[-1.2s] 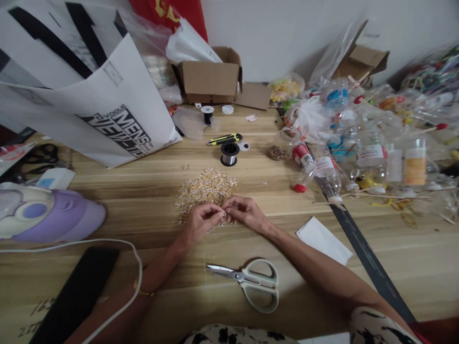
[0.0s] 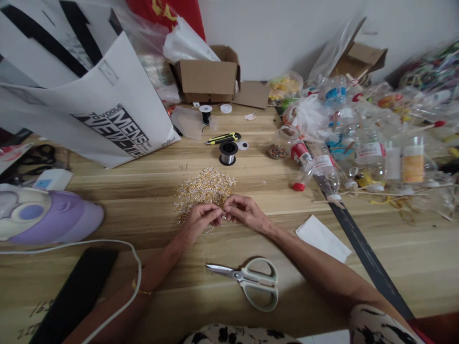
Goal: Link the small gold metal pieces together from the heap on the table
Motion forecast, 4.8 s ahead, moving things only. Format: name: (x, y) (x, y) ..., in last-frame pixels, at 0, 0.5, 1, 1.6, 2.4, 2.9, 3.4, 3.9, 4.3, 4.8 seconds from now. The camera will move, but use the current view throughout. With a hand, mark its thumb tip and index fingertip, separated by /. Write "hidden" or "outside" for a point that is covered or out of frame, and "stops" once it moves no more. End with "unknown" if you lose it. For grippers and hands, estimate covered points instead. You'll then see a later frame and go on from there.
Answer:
right hand: (225, 209)/(226, 212) (225, 210)/(226, 214) (226, 210)/(227, 213) (226, 212)/(226, 214) (225, 213)/(225, 215) (229, 218)/(222, 218) (228, 219)/(222, 218) (226, 207)/(222, 207) (225, 211)/(221, 210) (224, 213)/(221, 210)

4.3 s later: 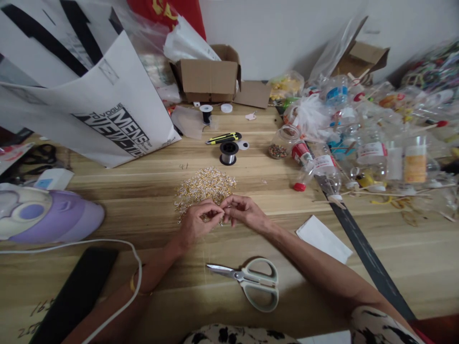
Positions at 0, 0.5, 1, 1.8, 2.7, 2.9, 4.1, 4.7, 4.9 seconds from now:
left hand: (222, 214)/(225, 217) (221, 212)/(225, 214) (220, 212)/(224, 214) (220, 211)/(222, 214) (216, 206)/(214, 212) (217, 206)/(216, 211) (222, 212)/(220, 212) (220, 214)/(221, 212) (219, 214)/(222, 215)
right hand: (225, 211)/(221, 210) (224, 213)/(221, 210) (223, 213)/(222, 212) (224, 210)/(226, 213) (224, 212)/(227, 214) (223, 212)/(228, 214) (227, 216)/(224, 218) stops

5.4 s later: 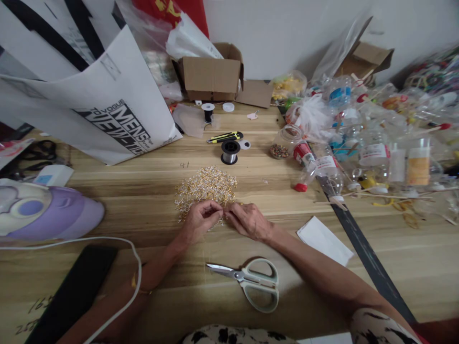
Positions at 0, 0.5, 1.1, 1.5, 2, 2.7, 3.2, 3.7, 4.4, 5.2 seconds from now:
right hand: (228, 216)/(227, 216) (227, 214)/(226, 213) (227, 212)/(224, 211) (227, 216)/(222, 212) (227, 217)/(218, 208) (228, 215)/(221, 210) (228, 214)/(222, 211) (226, 213)/(224, 211) (226, 212)/(224, 211) (229, 205)/(229, 205)

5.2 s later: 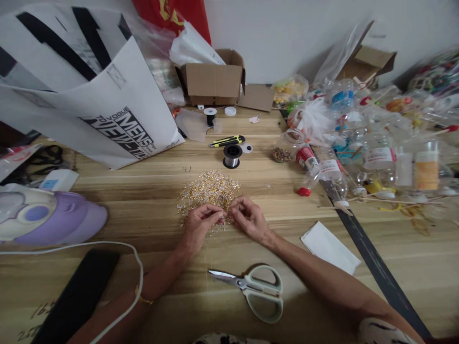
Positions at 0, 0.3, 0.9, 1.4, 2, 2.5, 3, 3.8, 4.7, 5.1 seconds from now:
left hand: (225, 213)/(223, 213) (227, 216)/(225, 215) (225, 215)/(223, 214) (224, 213)/(222, 214) (224, 216)/(225, 216) (222, 216)/(226, 218) (225, 218)/(227, 221) (229, 223)/(232, 220) (225, 216)/(223, 221) (224, 211)/(221, 215)
right hand: (232, 210)/(232, 210) (233, 209)/(233, 208) (230, 214)/(230, 214) (228, 216)/(227, 213) (228, 213)/(229, 217) (228, 211)/(229, 216) (228, 214)/(229, 218) (229, 220)/(228, 217) (230, 211)/(229, 207) (229, 211)/(228, 205)

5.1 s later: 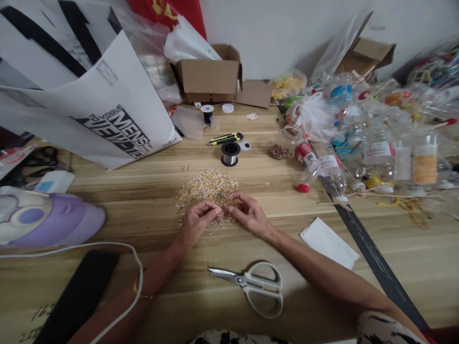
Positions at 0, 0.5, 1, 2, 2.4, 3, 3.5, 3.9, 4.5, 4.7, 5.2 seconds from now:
left hand: (222, 209)/(220, 213) (220, 208)/(218, 211) (221, 209)/(219, 212) (221, 212)/(221, 214) (221, 216)/(222, 217) (222, 214)/(223, 216) (222, 212)/(222, 215) (225, 213)/(225, 216) (224, 215)/(224, 215) (224, 215)/(223, 216) (227, 220)/(225, 219)
right hand: (228, 209)/(227, 203) (223, 224)/(221, 212) (223, 224)/(225, 219) (229, 223)/(225, 219) (228, 224)/(224, 223) (228, 219)/(225, 222) (227, 213)/(227, 217) (226, 211)/(227, 214) (224, 212)/(225, 214) (225, 212)/(226, 215) (227, 215)/(228, 217)

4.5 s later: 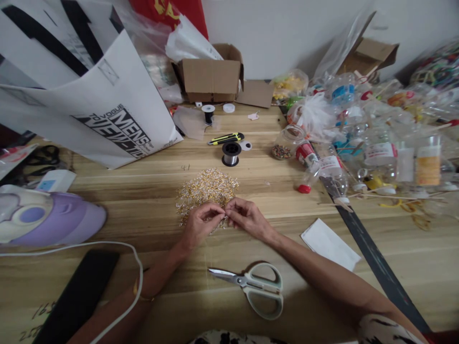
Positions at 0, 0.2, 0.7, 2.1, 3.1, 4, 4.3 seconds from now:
left hand: (225, 215)/(225, 215) (225, 215)/(224, 216) (227, 220)/(226, 219) (233, 225)/(229, 228) (225, 216)/(223, 223) (225, 216)/(225, 218) (225, 216)/(224, 217)
right hand: (225, 212)/(226, 214) (226, 212)/(227, 216) (228, 216)/(228, 218) (231, 224)/(234, 215) (227, 218)/(227, 218) stops

